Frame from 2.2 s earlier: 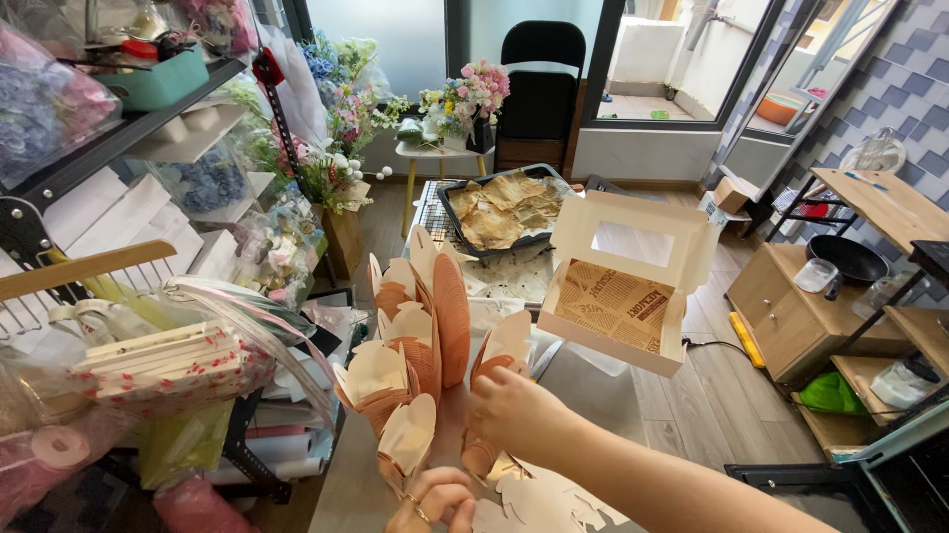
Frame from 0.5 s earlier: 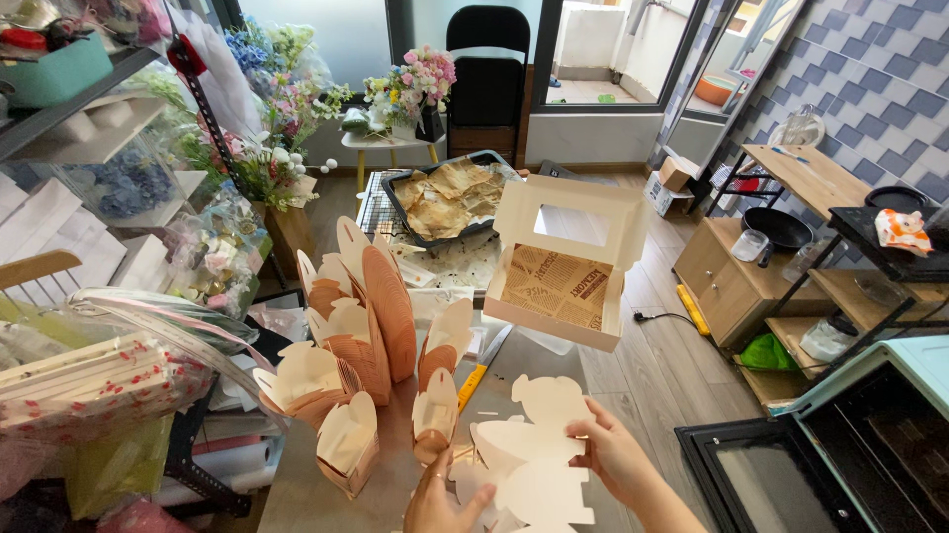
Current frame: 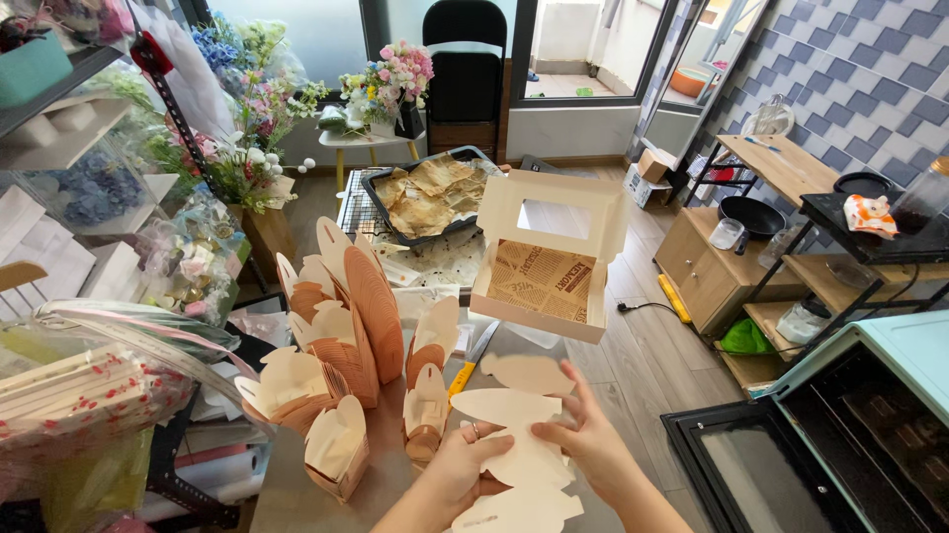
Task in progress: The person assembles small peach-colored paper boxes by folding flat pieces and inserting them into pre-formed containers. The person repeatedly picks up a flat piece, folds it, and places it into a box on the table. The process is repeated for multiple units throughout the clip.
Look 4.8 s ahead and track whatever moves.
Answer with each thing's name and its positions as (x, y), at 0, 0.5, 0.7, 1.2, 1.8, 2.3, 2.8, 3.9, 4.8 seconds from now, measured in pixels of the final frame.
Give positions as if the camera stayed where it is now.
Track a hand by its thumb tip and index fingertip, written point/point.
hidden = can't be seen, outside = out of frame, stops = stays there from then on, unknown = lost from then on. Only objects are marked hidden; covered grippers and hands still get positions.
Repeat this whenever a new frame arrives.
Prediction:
peach printed folding paper box: (519, 444) (504, 418) (572, 473) (514, 407) (507, 410) (504, 421) (518, 442) (518, 496) (517, 475)
left hand: (507, 436)/(517, 432) (499, 400)/(505, 391) (516, 449)/(535, 445) (498, 425)/(504, 405) (506, 441)/(519, 436) (512, 446)/(526, 447) (534, 480)/(547, 470) (509, 466)/(521, 463) (446, 462)/(477, 428)
right hand: (538, 435)/(551, 386) (531, 429)/(522, 420) (545, 423)/(530, 411) (531, 421)/(526, 426) (543, 433)/(542, 421) (529, 427)/(532, 417) (538, 423)/(536, 404) (523, 433)/(516, 401) (572, 462)/(562, 457)

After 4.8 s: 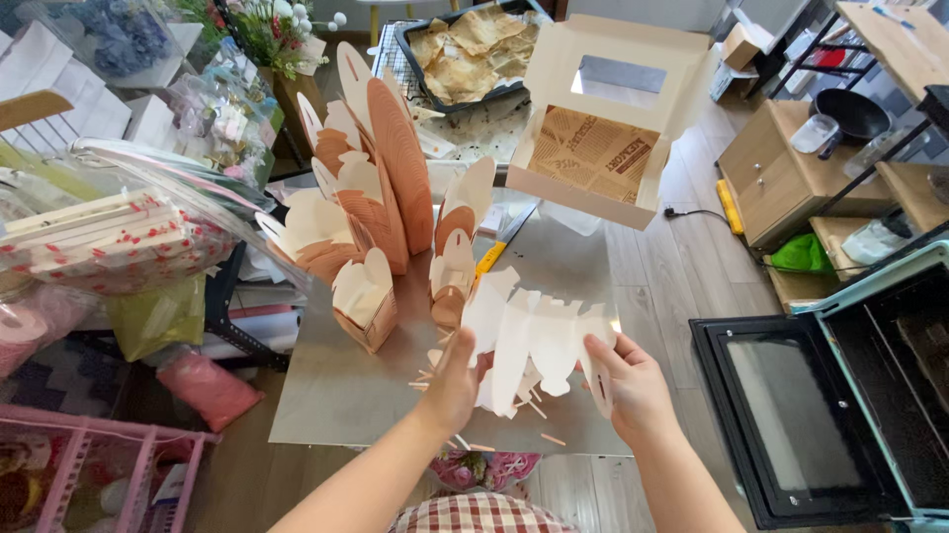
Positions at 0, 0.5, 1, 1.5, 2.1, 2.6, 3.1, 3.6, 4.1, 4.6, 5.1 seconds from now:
peach printed folding paper box: (537, 341) (530, 359) (530, 341) (531, 340) (533, 359) (533, 373) (520, 362) (533, 353) (529, 360) (540, 272) (446, 288)
short stack of nested peach boxes: (451, 292) (451, 292) (451, 292) (451, 292) (451, 292) (451, 292) (451, 292) (451, 292) (451, 292) (451, 292) (451, 315)
left hand: (466, 320)/(501, 294) (516, 377)/(506, 348) (509, 306)/(519, 307) (521, 314)/(526, 309) (536, 333)/(534, 315) (530, 345)/(513, 318) (509, 328)/(510, 331) (554, 361)/(535, 339) (545, 389)/(504, 319) (476, 351)/(441, 326) (476, 316)/(438, 289)
right hand: (593, 341)/(584, 337) (568, 342)/(560, 317) (578, 342)/(574, 321) (574, 346)/(564, 321) (598, 345)/(595, 293) (553, 347)/(573, 343) (542, 337)/(536, 329) (545, 339)/(540, 333) (550, 374)/(545, 351) (539, 295)/(560, 228) (466, 287)/(445, 284)

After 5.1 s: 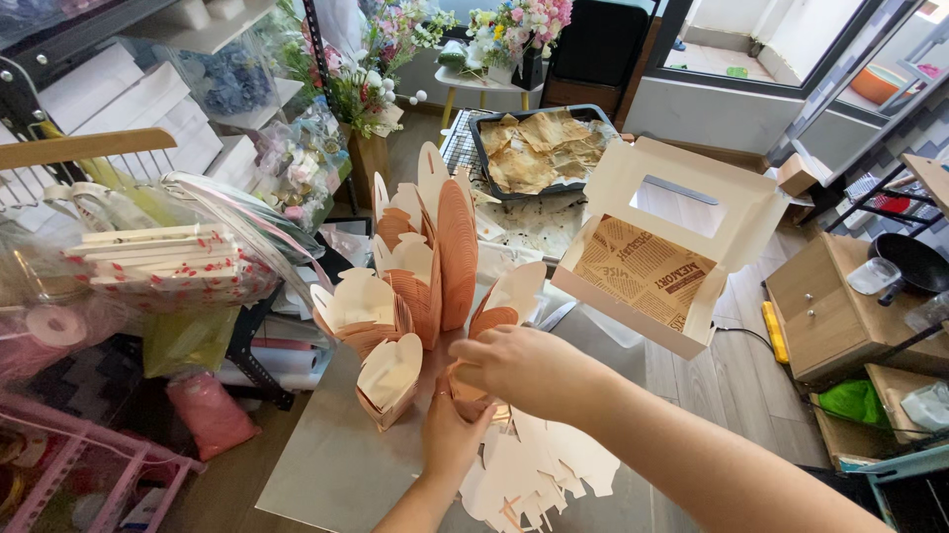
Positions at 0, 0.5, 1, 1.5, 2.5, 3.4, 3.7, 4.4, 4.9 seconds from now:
peach printed folding paper box: (472, 382) (468, 385) (472, 388) (472, 369) (484, 363) stops
peach printed folding paper box: (534, 462) (534, 462) (534, 462) (534, 462) (589, 406) (581, 493) (606, 512) (543, 413) (550, 416)
short stack of nested peach boxes: (469, 401) (462, 405) (464, 402) (459, 391) (485, 384) stops
left hand: (494, 408)/(460, 370) (491, 413)/(463, 377) (481, 419)/(458, 366) (479, 405)/(448, 375) (514, 450)/(470, 406) (537, 463)/(548, 433) (529, 448)/(540, 417) (535, 438)/(546, 425) (523, 441)/(530, 429)
right hand: (493, 386)/(472, 378) (475, 432)/(435, 383) (496, 407)/(498, 400) (488, 412)/(500, 408) (625, 406)/(622, 389) (572, 459)/(574, 415) (576, 437)/(559, 431) (591, 428)/(605, 396) (577, 426)/(579, 419)

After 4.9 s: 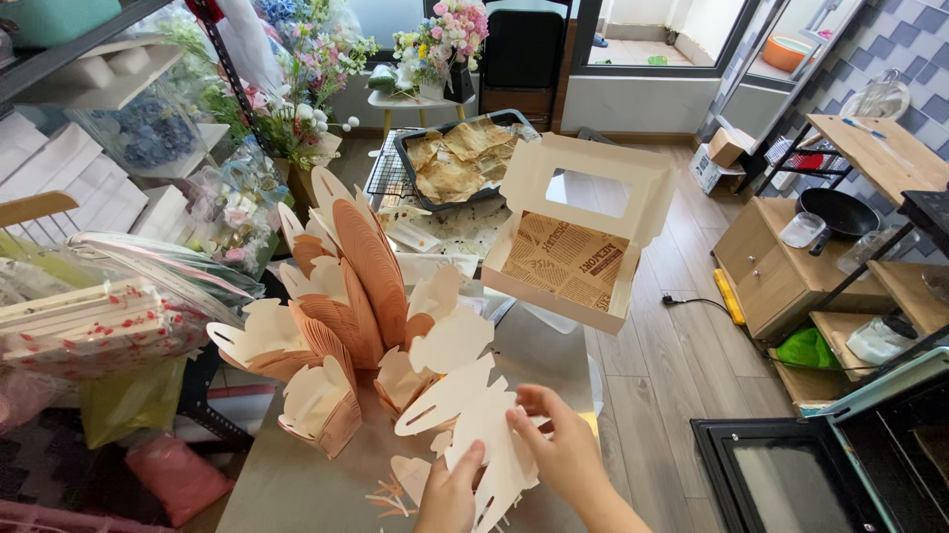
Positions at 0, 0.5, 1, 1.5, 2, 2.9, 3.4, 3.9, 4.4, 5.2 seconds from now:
peach printed folding paper box: (474, 415) (497, 429) (485, 463) (497, 474) (483, 434) (500, 470) (497, 477) (491, 472) (499, 477) (492, 468)
left hand: (474, 444)/(483, 431) (501, 490)/(508, 447) (452, 440)/(468, 434) (472, 444)/(484, 454) (397, 424)/(434, 409) (482, 436)/(486, 448) (483, 446)/(489, 453) (467, 436)/(479, 425) (484, 442)/(492, 424) (467, 431)/(483, 418)
right hand: (514, 420)/(516, 413) (522, 410)/(519, 397) (496, 427)/(504, 400) (499, 427)/(491, 403) (557, 433)/(554, 426) (545, 457)/(537, 436) (541, 473)/(535, 455) (541, 462)/(541, 447) (538, 477)/(537, 455) (542, 463)/(543, 454)

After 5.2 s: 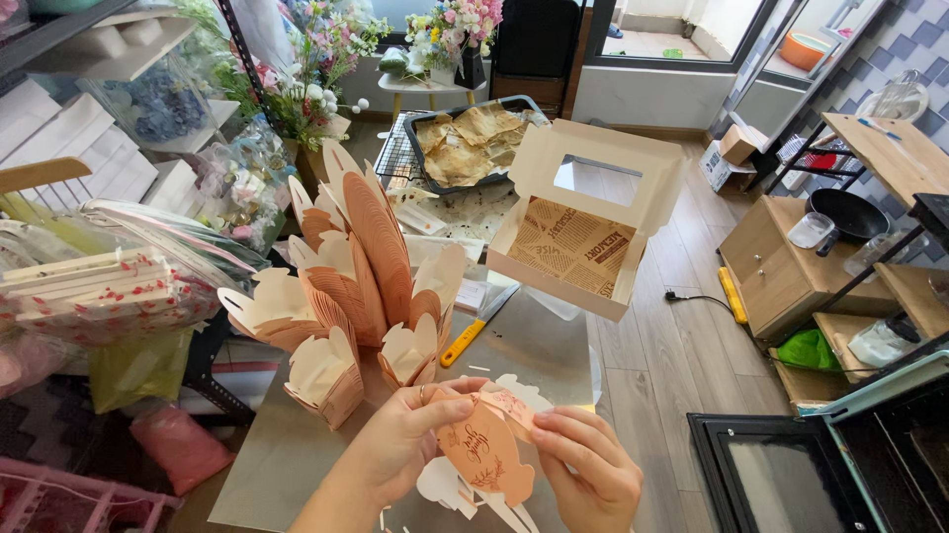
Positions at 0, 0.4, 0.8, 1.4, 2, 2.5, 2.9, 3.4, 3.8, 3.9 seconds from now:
peach printed folding paper box: (488, 443) (491, 451) (494, 432) (476, 481) (470, 481) (475, 457) (475, 449) (468, 449) (457, 363) (413, 338)
left hand: (465, 405)/(482, 395) (486, 423)/(495, 403) (468, 403)/(470, 391) (486, 436)/(482, 437) (479, 439)/(472, 436) (490, 451)/(461, 430) (503, 475)/(471, 456) (489, 463)/(464, 445) (412, 412)/(409, 404) (418, 416)/(410, 409)
right hand: (537, 440)/(539, 430) (520, 442)/(519, 421) (532, 435)/(528, 405) (497, 449)/(513, 432) (491, 446)/(526, 448) (502, 436)/(490, 412) (500, 439)/(501, 442) (499, 443)/(490, 440) (467, 399)/(474, 337) (447, 368)/(435, 318)

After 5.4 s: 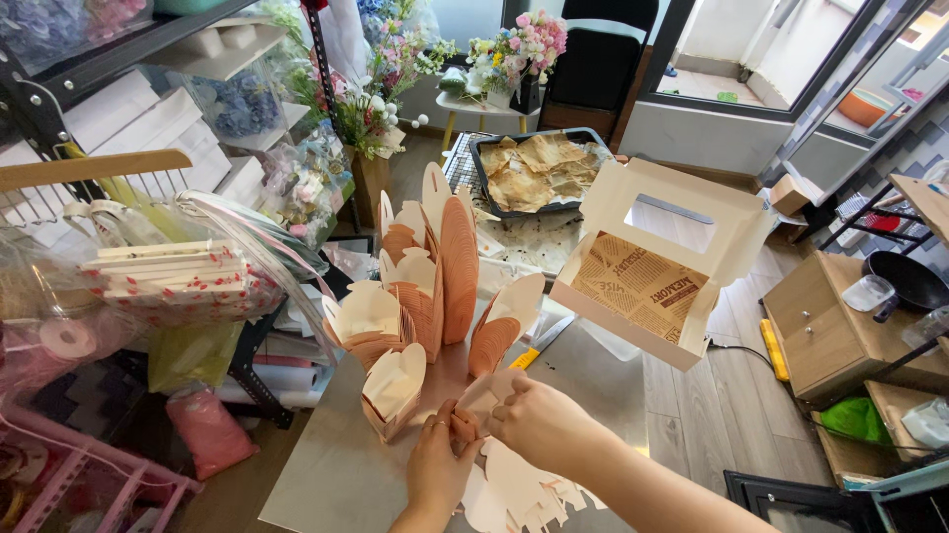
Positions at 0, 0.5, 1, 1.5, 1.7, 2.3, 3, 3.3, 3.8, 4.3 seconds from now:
peach printed folding paper box: (486, 397) (468, 385) stops
peach printed flat box blank: (522, 486) (522, 486) (535, 460) (558, 461) (567, 443) (607, 488) (506, 397) (494, 399) (526, 383) (566, 413)
short stack of nested peach boxes: (467, 420) (458, 406) (466, 400) stops
left hand: (481, 442)/(451, 400) (472, 428)/(443, 414) (499, 467)/(480, 446) (539, 425)/(541, 424) (550, 412)/(548, 412) (539, 417)/(552, 409) (560, 450)/(553, 431) (553, 446)/(548, 432) (548, 435)/(558, 429) (575, 466)/(566, 437)
right hand: (515, 440)/(518, 436) (540, 412)/(537, 399) (561, 451)/(582, 425) (588, 449)/(581, 426) (601, 425)/(628, 373) (599, 405)/(570, 409) (594, 426)/(592, 420) (589, 427)/(602, 401) (594, 430)/(606, 417) (597, 413)/(602, 390)

